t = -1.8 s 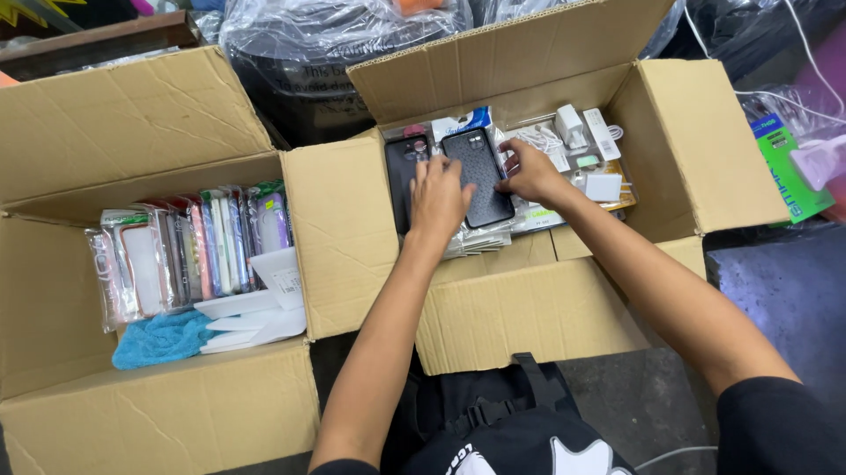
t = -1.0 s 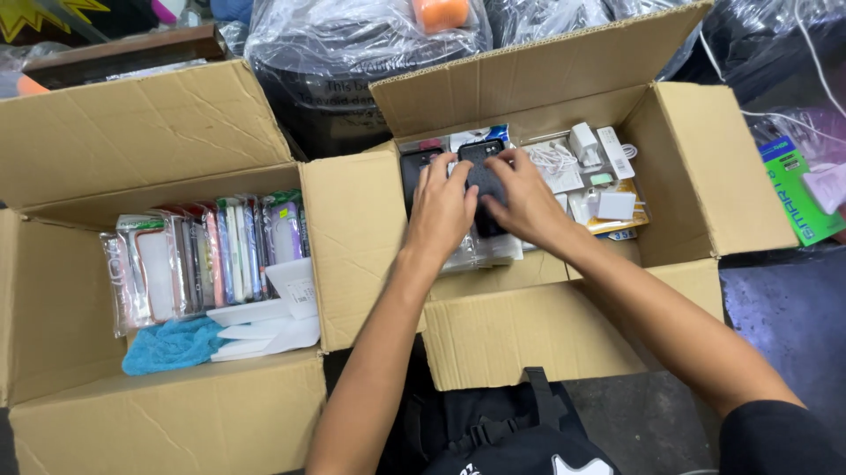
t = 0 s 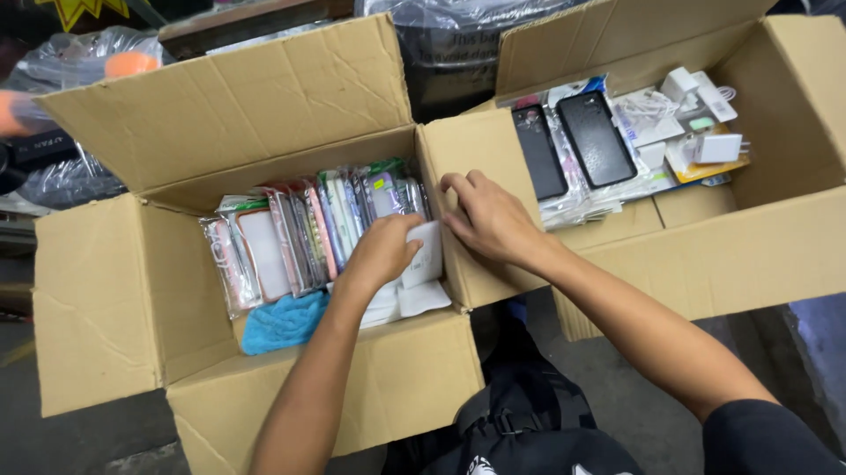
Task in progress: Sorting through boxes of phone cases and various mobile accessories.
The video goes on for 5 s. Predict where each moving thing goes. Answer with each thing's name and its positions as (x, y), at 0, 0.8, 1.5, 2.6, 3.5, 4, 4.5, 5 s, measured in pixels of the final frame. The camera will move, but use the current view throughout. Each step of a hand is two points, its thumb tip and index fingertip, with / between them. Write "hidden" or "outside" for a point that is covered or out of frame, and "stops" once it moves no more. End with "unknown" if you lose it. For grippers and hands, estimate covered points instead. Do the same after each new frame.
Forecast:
clear white-edged phone case in plastic bag: hidden (418, 200) (393, 200) (384, 205) (471, 157) (485, 185) (489, 200) (482, 198)
white paper card: (423, 253) (417, 297) stops
left hand: (425, 244)/(424, 224) (433, 259)/(424, 236) (410, 249)/(386, 216) (366, 193)/(355, 193) (408, 194)/(400, 173) (450, 227)/(434, 213) (443, 221)/(433, 212) (437, 215)/(433, 205)
right hand: (445, 220)/(443, 193) (443, 212)/(450, 183) (443, 211)/(454, 184) (445, 203)/(459, 185) (463, 197)/(471, 184) (471, 210)/(471, 207) (459, 222)/(461, 211) (470, 230)/(465, 211)

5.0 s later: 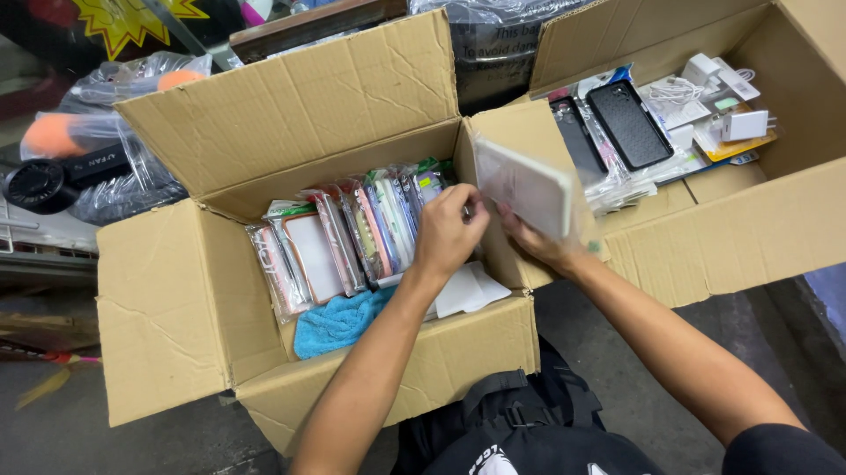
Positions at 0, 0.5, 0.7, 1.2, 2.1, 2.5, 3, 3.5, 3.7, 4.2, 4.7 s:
clear white-edged phone case in plastic bag: (525, 187) (520, 185) (510, 189) (503, 199) (532, 156) (523, 157) (543, 196) (574, 195) (584, 187) (602, 176) (589, 185)
left hand: (483, 205)/(478, 195) (480, 203)/(471, 192) (485, 198)/(472, 191) (477, 195)/(472, 190) (460, 195)/(464, 198) (443, 200)/(449, 199) (471, 221)/(474, 220) (491, 228)/(497, 231) (498, 219)/(502, 218) (555, 204)/(546, 203) (496, 214)/(501, 216)
right hand: (511, 222)/(505, 203) (499, 209)/(497, 204) (493, 209)/(496, 192) (490, 209)/(499, 193) (525, 185)/(524, 192) (534, 179)/(524, 191) (571, 244)/(547, 199) (579, 233)/(552, 161) (591, 226)/(566, 152) (602, 216)/(582, 139) (601, 218)/(578, 148)

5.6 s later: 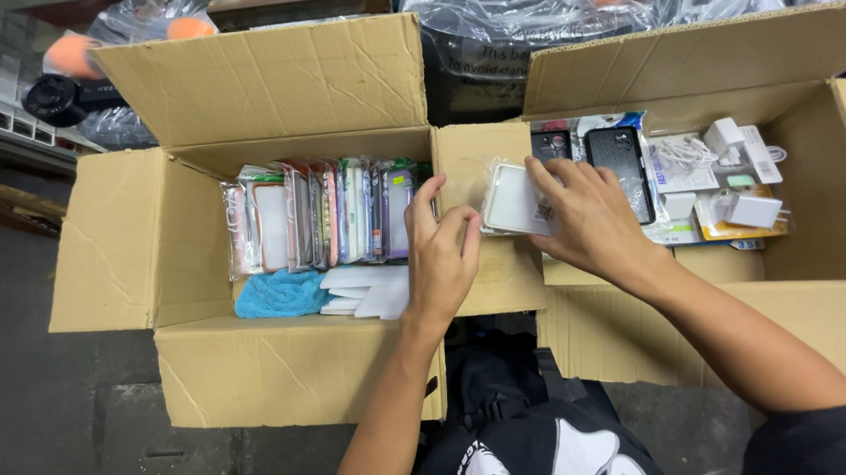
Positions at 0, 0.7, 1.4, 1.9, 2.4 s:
left hand: (477, 223)/(473, 215) (468, 210)/(462, 203) (460, 200)/(457, 200) (463, 195)/(461, 193) (462, 208)/(455, 199)
right hand: (537, 238)/(530, 157) (530, 235)/(519, 159) (529, 237)/(507, 168) (524, 241)/(499, 170) (517, 240)/(506, 162)

